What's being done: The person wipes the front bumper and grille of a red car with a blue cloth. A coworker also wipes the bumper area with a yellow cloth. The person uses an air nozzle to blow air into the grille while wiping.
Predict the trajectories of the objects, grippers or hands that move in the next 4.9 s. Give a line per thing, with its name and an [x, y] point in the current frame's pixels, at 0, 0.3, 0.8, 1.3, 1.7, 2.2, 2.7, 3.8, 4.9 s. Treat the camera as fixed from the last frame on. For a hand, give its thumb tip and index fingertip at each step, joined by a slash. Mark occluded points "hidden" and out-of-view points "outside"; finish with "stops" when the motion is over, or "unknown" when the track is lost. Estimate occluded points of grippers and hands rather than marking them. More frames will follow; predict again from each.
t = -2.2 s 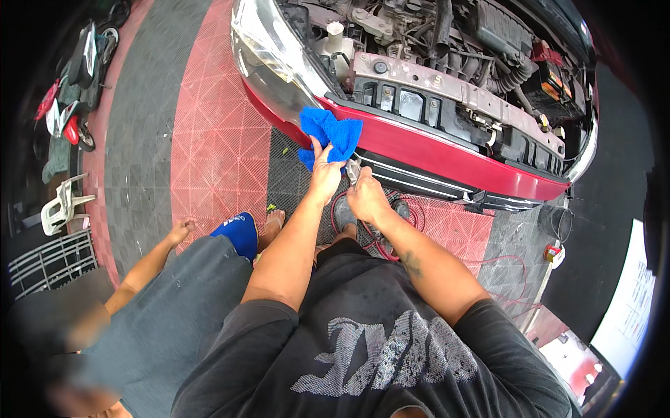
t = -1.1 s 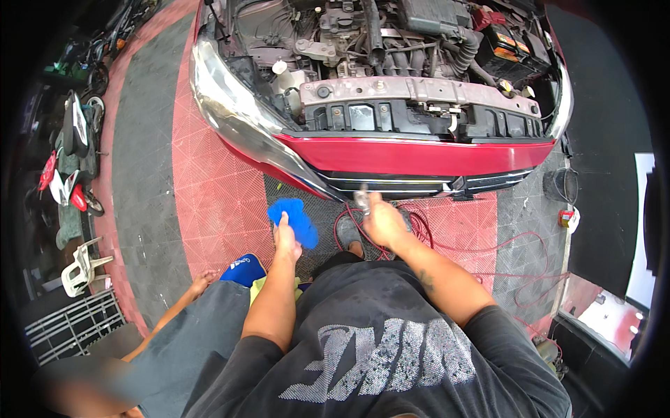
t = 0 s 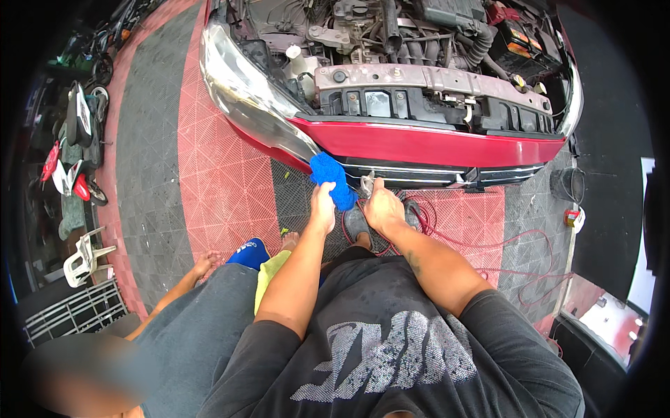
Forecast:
blue microfiber cloth: [332, 179] [333, 185] [336, 180] [366, 185] [418, 187] [361, 224] [341, 225] [436, 212] [345, 309]
metal air nozzle on red hose: [366, 186] [385, 186] [360, 186] [396, 192] [445, 194] [446, 197] [447, 196] [475, 192] [467, 190]
left hand: [329, 184]/[333, 179] [327, 184]/[332, 181] [341, 183]/[342, 174] [375, 185]/[367, 176] [430, 186]/[418, 178] [357, 211]/[357, 209] [342, 215]/[333, 206] [433, 229]/[427, 220] [349, 312]/[340, 310]
right hand: [372, 199]/[378, 191] [390, 200]/[395, 192] [365, 201]/[370, 194] [400, 206]/[405, 199] [444, 205]/[447, 194] [443, 207]/[446, 198] [443, 206]/[442, 203] [474, 202]/[473, 201] [465, 196]/[461, 196]

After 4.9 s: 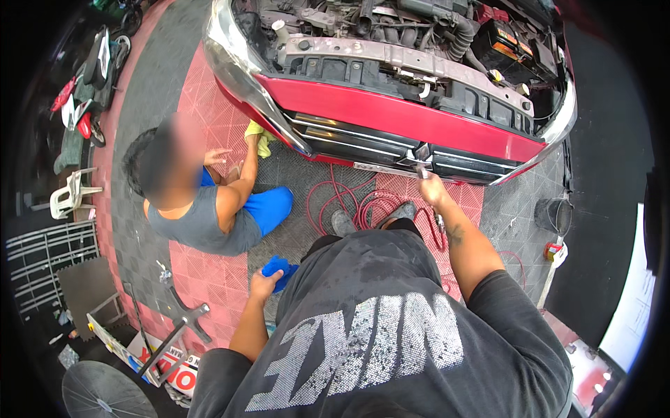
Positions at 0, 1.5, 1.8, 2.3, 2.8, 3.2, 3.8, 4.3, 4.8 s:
blue microfiber cloth: [278, 272] [275, 267] [275, 272] [276, 277] [277, 266] [274, 266] [272, 266] [300, 235] [433, 166]
metal air nozzle on red hose: [423, 173] [422, 175] [427, 167] [431, 170] [436, 169] [443, 170] [455, 170] [466, 176] [493, 189]
left hand: [281, 275]/[275, 273] [276, 269]/[270, 266] [277, 275]/[271, 272] [279, 280]/[274, 279] [278, 270]/[272, 266] [272, 275]/[266, 263] [266, 277]/[254, 253] [301, 228]/[290, 223] [439, 175]/[437, 161]
right hand: [419, 179]/[416, 179] [419, 184]/[422, 179] [422, 177]/[429, 171] [430, 180]/[434, 172] [436, 178]/[440, 170] [442, 178]/[446, 169] [448, 178]/[452, 171] [466, 185]/[469, 177] [492, 197]/[492, 191]

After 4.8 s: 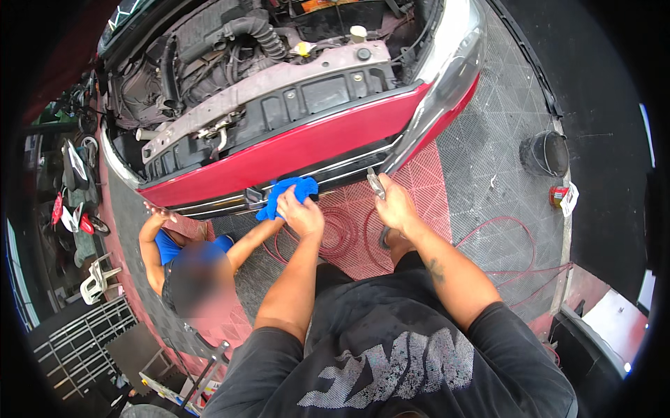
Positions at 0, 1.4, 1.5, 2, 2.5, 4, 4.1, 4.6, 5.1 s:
blue microfiber cloth: [287, 194] [288, 172] [287, 171] [319, 164] [337, 174] [338, 173] [344, 178] [375, 201] [350, 236]
metal air nozzle on red hose: [376, 185] [383, 172] [371, 179] [422, 165] [420, 153] [418, 172] [404, 181] [402, 167] [418, 162]
left hand: [301, 198]/[289, 186] [299, 171]/[288, 161] [301, 167]/[293, 155] [340, 175]/[345, 158] [358, 175]/[368, 168] [345, 181]/[368, 163] [359, 185]/[381, 170] [374, 199]/[373, 193] [355, 235]/[351, 217]
right hand: [377, 196]/[378, 187] [367, 183]/[368, 180] [367, 183]/[368, 179] [411, 172]/[410, 168] [410, 167]/[407, 160] [411, 185]/[406, 177] [404, 191]/[399, 183] [397, 178]/[392, 170] [410, 174]/[405, 164]

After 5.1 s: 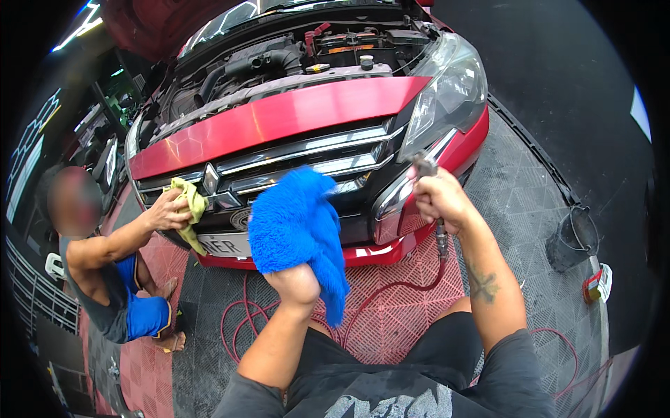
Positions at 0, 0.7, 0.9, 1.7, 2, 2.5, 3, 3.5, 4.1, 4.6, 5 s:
blue microfiber cloth: [298, 232] [353, 193] [347, 195] [285, 203] [197, 205] [235, 194] [219, 220] [212, 193] [212, 197] [251, 197] [290, 204]
metal air nozzle on red hose: [426, 170] [366, 185] [345, 183] [268, 185] [273, 191] [236, 180] [232, 193] [262, 183] [301, 189] [333, 227] [382, 210]
left hand: [308, 225]/[308, 195] [400, 212]/[395, 175] [387, 212]/[386, 178] [278, 201]/[268, 188] [156, 196]/[158, 187] [219, 180]/[206, 157] [190, 209]/[181, 201] [223, 190]/[212, 168] [213, 196]/[204, 185] [254, 202]/[248, 195] [348, 216]/[351, 199]
right hand: [417, 191]/[409, 180] [369, 207]/[357, 200] [345, 202]/[336, 195] [274, 211]/[268, 207] [281, 210]/[277, 207] [236, 196]/[241, 197] [236, 208]/[237, 207] [275, 205]/[275, 204] [311, 210]/[311, 206] [334, 241]/[337, 226] [373, 225]/[372, 215]

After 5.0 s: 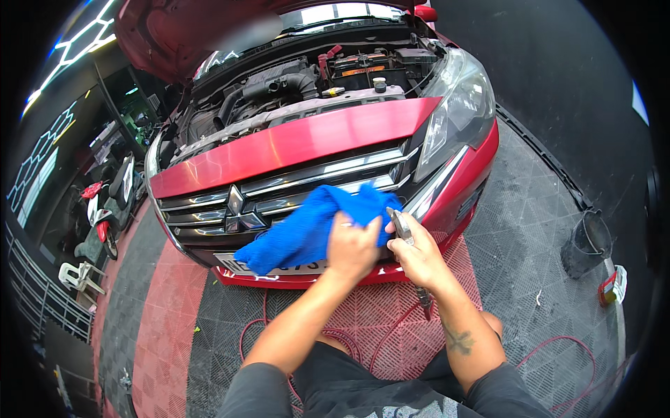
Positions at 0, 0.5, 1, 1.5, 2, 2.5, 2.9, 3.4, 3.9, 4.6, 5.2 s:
blue microfiber cloth: [314, 225] [341, 262] [287, 221] [355, 224] [370, 348] [375, 351] [370, 339] [230, 273] [231, 223] [216, 231] [229, 243]
metal air nozzle on red hose: [402, 228] [405, 226] [400, 236] [385, 226] [374, 225] [316, 223] [291, 221] [272, 212] [260, 205] [245, 225] [275, 257]
left hand: [370, 235]/[372, 219] [328, 248]/[332, 246] [274, 233]/[271, 205] [385, 239]/[381, 220] [352, 327]/[363, 325] [373, 353]/[380, 344] [366, 345]/[373, 337] [226, 267]/[229, 254] [242, 217]/[230, 206] [213, 223]/[214, 209] [245, 240]/[222, 232]
right hand: [394, 242]/[393, 233] [400, 242]/[399, 232] [396, 251]/[392, 241] [388, 239]/[384, 228] [376, 239]/[371, 230] [319, 239]/[319, 237] [295, 239]/[295, 238] [277, 232]/[276, 229] [263, 217]/[268, 219] [252, 241]/[258, 241] [272, 271]/[274, 263]

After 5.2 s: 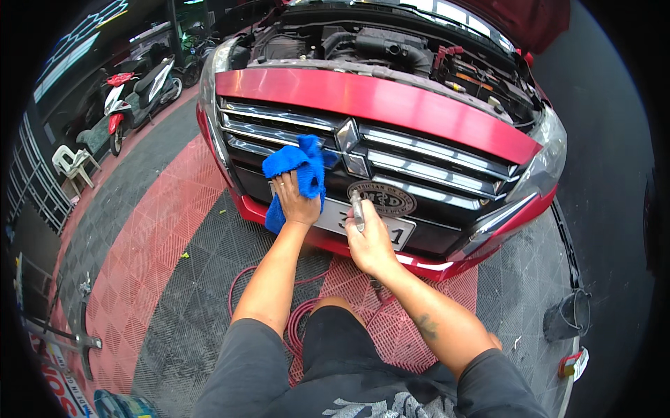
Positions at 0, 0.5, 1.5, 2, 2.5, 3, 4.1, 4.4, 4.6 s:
blue microfiber cloth: [296, 176] [342, 218] [438, 255] [423, 275] [292, 248] [429, 250] [463, 187] [472, 194] [472, 194]
metal air nozzle on red hose: [358, 212] [425, 254] [452, 296] [449, 299] [452, 291] [468, 258] [519, 217] [529, 212] [518, 220]
left hand: [317, 180]/[294, 161] [373, 222]/[365, 212] [438, 270]/[456, 257] [414, 287]/[432, 277] [284, 239]/[287, 237] [399, 224]/[412, 196] [475, 202]/[475, 186] [477, 220]/[485, 200] [476, 220]/[483, 204]
right hand: [351, 225]/[353, 218] [416, 258]/[421, 253] [444, 299]/[447, 296] [444, 303]/[446, 299] [442, 299]/[444, 293] [460, 264]/[462, 260] [511, 217]/[510, 215] [520, 211]/[520, 209] [511, 219]/[513, 216]

